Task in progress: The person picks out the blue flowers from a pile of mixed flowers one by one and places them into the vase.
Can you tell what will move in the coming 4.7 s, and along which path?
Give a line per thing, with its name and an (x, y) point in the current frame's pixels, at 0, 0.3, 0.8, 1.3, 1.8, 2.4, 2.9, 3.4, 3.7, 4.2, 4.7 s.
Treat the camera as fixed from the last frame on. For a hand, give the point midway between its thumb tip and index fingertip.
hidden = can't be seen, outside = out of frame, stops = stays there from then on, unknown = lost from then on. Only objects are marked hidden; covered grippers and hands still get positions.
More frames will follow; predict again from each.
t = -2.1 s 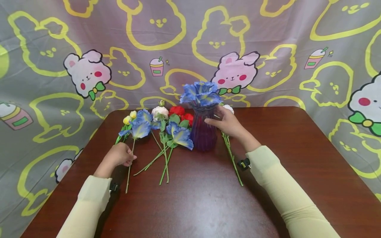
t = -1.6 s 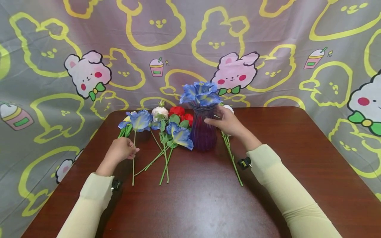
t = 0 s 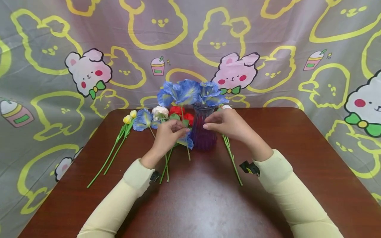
blue iris flower: (180, 97) (181, 97) (183, 98) (179, 93) (180, 81) (183, 59) (181, 48) (174, 30) (174, 23) (182, 41) (184, 66)
left hand: (187, 130) (190, 130) (192, 131) (193, 132) (194, 130) (199, 123) stops
right hand: (204, 125) (191, 121) (185, 121) (182, 114) (183, 105) (188, 89) (185, 80) (183, 67) (184, 55) (188, 72) (189, 90)

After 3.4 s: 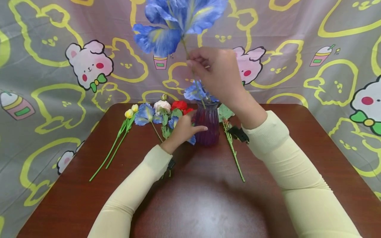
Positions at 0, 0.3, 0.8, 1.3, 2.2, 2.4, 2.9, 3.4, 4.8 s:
blue iris flower: (180, 21) (181, 14) (187, 33) (189, 60) (190, 77) (190, 78) (189, 81) (192, 84) (193, 88)
right hand: (189, 61) (191, 49) (193, 67) (193, 85) (195, 95) (195, 97) (195, 99) (201, 97) (226, 83)

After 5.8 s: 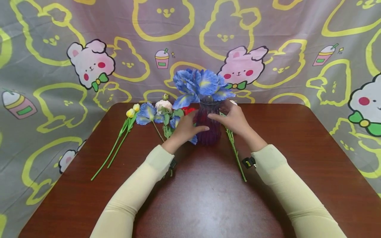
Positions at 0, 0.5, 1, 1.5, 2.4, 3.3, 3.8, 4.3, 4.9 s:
left hand: (204, 118) (204, 118) (205, 119) (204, 118) (179, 116) (168, 147) (168, 148) (166, 146) (163, 145)

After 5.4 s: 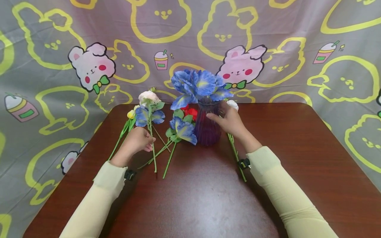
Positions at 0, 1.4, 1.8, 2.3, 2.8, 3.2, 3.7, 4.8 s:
pale pink flower with leaves: (149, 114) (116, 118) (117, 122) (117, 124) (114, 126) stops
left hand: (153, 142) (124, 144) (123, 147) (123, 148) (124, 149) (124, 149) (125, 147) (158, 141)

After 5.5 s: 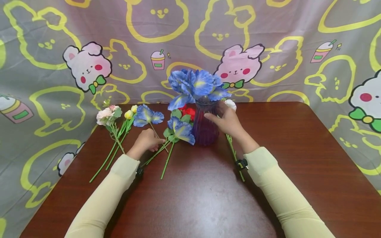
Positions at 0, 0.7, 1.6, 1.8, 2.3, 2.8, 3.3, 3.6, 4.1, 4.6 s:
blue iris flower: (148, 117) (150, 116) (153, 102) (153, 96) (148, 82) (142, 71) (141, 65) (153, 64) (186, 68) (216, 77)
left hand: (161, 144) (159, 145) (157, 139) (159, 137) (161, 128) (164, 122) (173, 119) (182, 121) (198, 126) (209, 132)
right hand: (207, 108) (207, 108) (207, 108) (207, 108) (207, 108) (207, 109) (217, 105) (223, 100) (225, 97) (221, 103)

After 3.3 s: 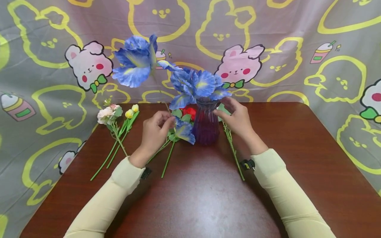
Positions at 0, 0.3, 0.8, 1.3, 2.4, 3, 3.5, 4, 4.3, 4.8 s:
blue iris flower: (143, 64) (155, 63) (187, 67) (217, 76) (238, 77) (273, 51) (307, 30) (302, 30) (305, 27) (292, 26)
left hand: (173, 118) (182, 120) (198, 125) (210, 131) (214, 136) (202, 125) (203, 116) stops
right hand: (217, 105) (224, 100) (226, 97) (222, 102) (229, 98) (255, 75) (279, 53) (278, 49) (279, 46) (267, 45)

